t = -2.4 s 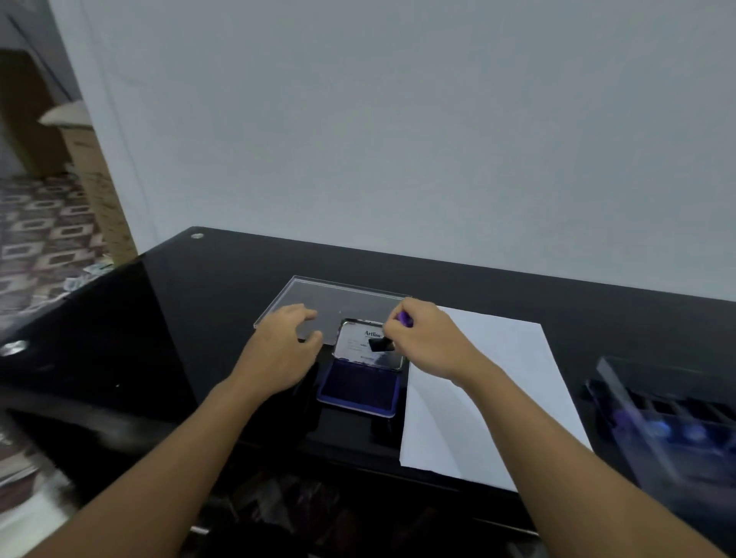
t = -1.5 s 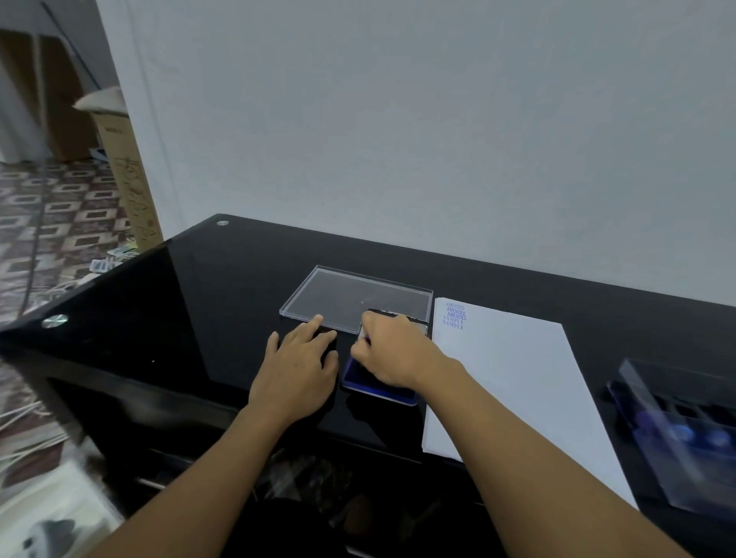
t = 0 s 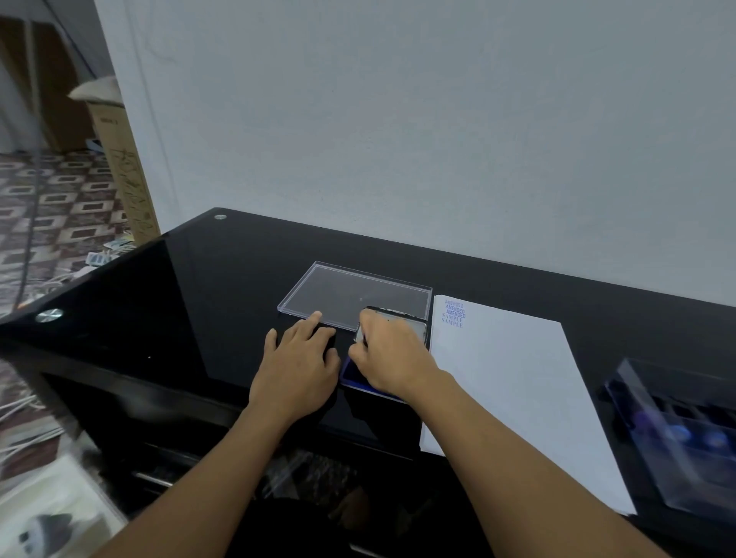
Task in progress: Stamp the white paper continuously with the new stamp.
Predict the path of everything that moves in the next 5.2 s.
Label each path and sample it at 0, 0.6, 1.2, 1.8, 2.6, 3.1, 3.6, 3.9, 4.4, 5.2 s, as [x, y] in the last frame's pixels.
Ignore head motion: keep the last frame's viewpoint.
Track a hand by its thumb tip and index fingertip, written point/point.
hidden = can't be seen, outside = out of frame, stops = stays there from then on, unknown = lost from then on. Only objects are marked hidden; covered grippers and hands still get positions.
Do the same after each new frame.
black rubber stamp with purple handle: [365, 342] hidden hidden [366, 341] [363, 339] [382, 325] [481, 297] [471, 308] [458, 314] [449, 315]
left hand: [331, 345]/[334, 328] [331, 345]/[333, 327] [331, 345]/[333, 327] [331, 345]/[333, 327] [331, 345]/[334, 328] [332, 336]/[334, 321] [414, 276]/[416, 274] [434, 294]/[429, 279] [444, 326]/[426, 308] [443, 329]/[427, 311]
right hand: [358, 340]/[369, 342] [361, 341]/[369, 343] [363, 342]/[370, 342] [362, 340]/[370, 341] [362, 338]/[370, 338] [368, 323]/[384, 331] [480, 287]/[488, 292] [465, 290]/[475, 299] [451, 303]/[463, 307] [445, 310]/[458, 309]

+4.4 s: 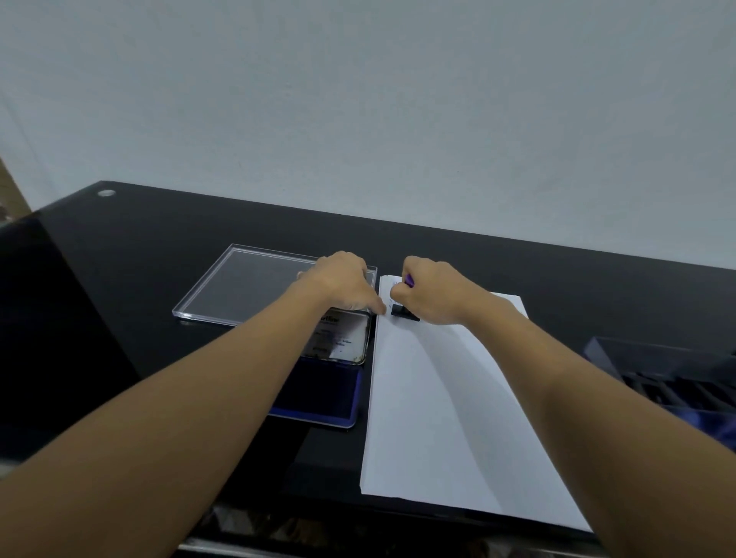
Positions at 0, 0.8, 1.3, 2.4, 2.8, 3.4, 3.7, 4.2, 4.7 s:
black rubber stamp with purple handle: [406, 300] [395, 302] [394, 302] [395, 301] [394, 301] [394, 301] [395, 301] [463, 253] [467, 265]
right hand: [397, 287]/[411, 291] [390, 296]/[406, 294] [392, 294]/[405, 294] [390, 295]/[405, 296] [391, 296]/[404, 296] [392, 295]/[404, 295] [391, 294]/[404, 295] [470, 236]/[485, 243] [472, 253]/[477, 259]

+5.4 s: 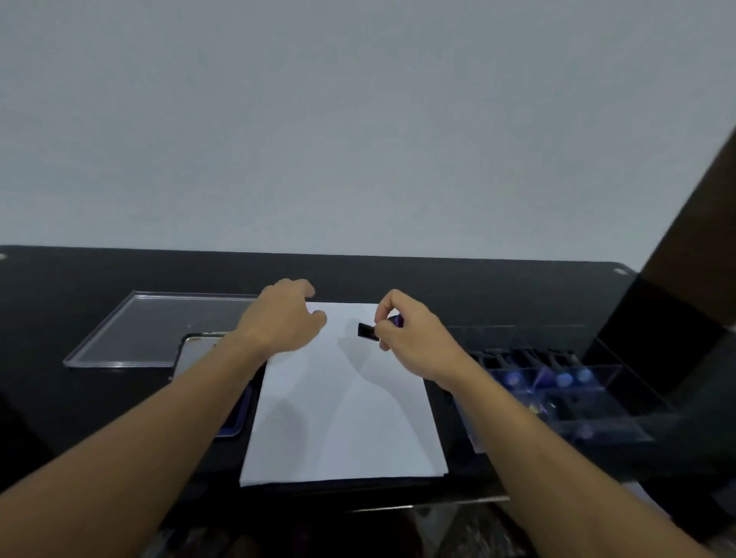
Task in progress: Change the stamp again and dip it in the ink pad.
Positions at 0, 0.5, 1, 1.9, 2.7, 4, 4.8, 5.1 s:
black rubber stamp with purple handle: [377, 328] [531, 338] [615, 380] hidden hidden hidden hidden hidden
black rubber stamp with purple handle: hidden hidden hidden hidden hidden [463, 362] [476, 333] [411, 317]
left hand: [319, 310]/[310, 289] [450, 336]/[437, 309] [567, 392]/[547, 374] [563, 394]/[547, 380] [473, 339]/[464, 311] [439, 351]/[445, 320] [358, 343]/[369, 309] [269, 336]/[282, 305]
right hand: [386, 323]/[383, 327] [531, 333]/[530, 339] [615, 380]/[621, 382] [607, 398]/[616, 410] [530, 340]/[530, 345] [467, 360]/[458, 372] [475, 327]/[479, 330] [414, 310]/[414, 315]

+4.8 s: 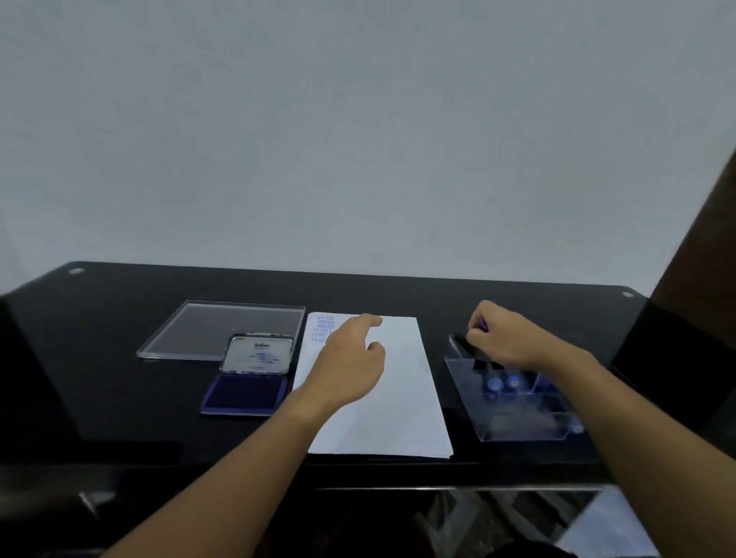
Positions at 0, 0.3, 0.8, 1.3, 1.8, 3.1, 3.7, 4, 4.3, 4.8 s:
black rubber stamp with purple handle: [471, 336] [415, 319] [288, 322] [233, 353] [221, 367] [216, 378] stops
left hand: [371, 339]/[380, 313] [300, 331]/[310, 308] [196, 339]/[203, 314] [185, 374]/[191, 348] [185, 384]/[192, 363] stops
right hand: [471, 330]/[474, 333] [417, 313]/[417, 318] [283, 319]/[290, 318] [226, 346]/[234, 353] [203, 372]/[215, 373] [206, 378]/[219, 376] stops

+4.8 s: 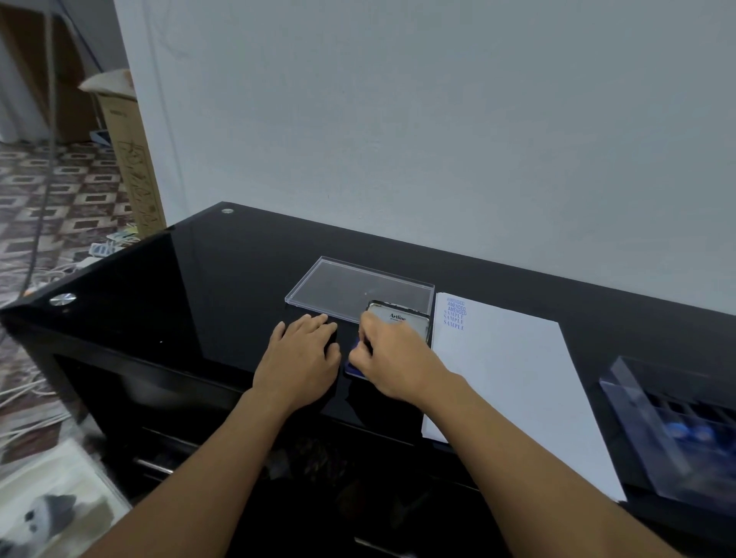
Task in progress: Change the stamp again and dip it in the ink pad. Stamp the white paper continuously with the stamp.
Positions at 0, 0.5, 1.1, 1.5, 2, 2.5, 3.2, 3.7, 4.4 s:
black rubber stamp with purple handle: [367, 344] [413, 310] [463, 310] [460, 314] [458, 315] stops
left hand: [334, 340]/[335, 318] [355, 308]/[355, 299] [426, 289]/[423, 294] [436, 313]/[415, 303] [444, 326]/[417, 308] [446, 329]/[420, 306] [443, 328]/[418, 309] [442, 328]/[418, 307] [431, 305]/[419, 306]
right hand: [358, 344]/[368, 343] [407, 300]/[412, 303] [456, 295]/[465, 305] [452, 301]/[466, 309] [450, 303]/[463, 309] stops

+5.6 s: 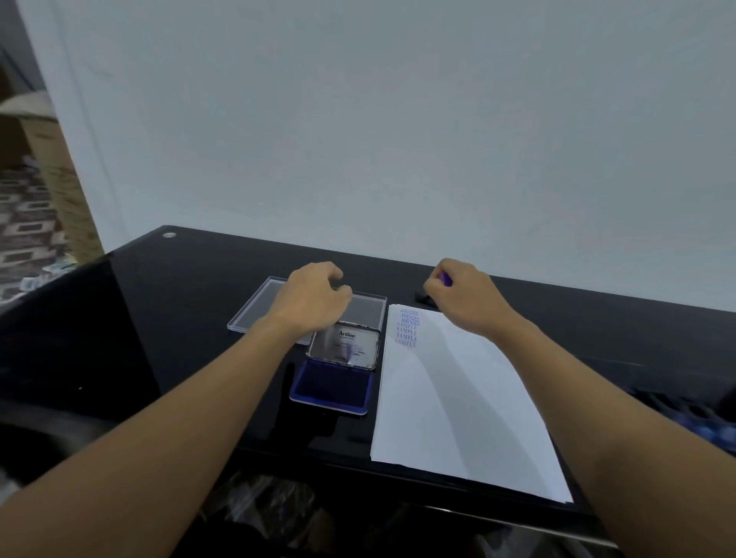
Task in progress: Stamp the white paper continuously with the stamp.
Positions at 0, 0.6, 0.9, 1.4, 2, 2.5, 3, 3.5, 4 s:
black rubber stamp with purple handle: [437, 290] [394, 301] [350, 332] [316, 349] [310, 354] stops
left hand: [344, 282]/[338, 268] [305, 317]/[302, 298] [286, 343]/[282, 318] [280, 356]/[278, 328] stops
right hand: [433, 281]/[435, 289] [393, 289]/[399, 295] [346, 319]/[359, 327] [303, 346]/[312, 351] [298, 351]/[311, 352] stops

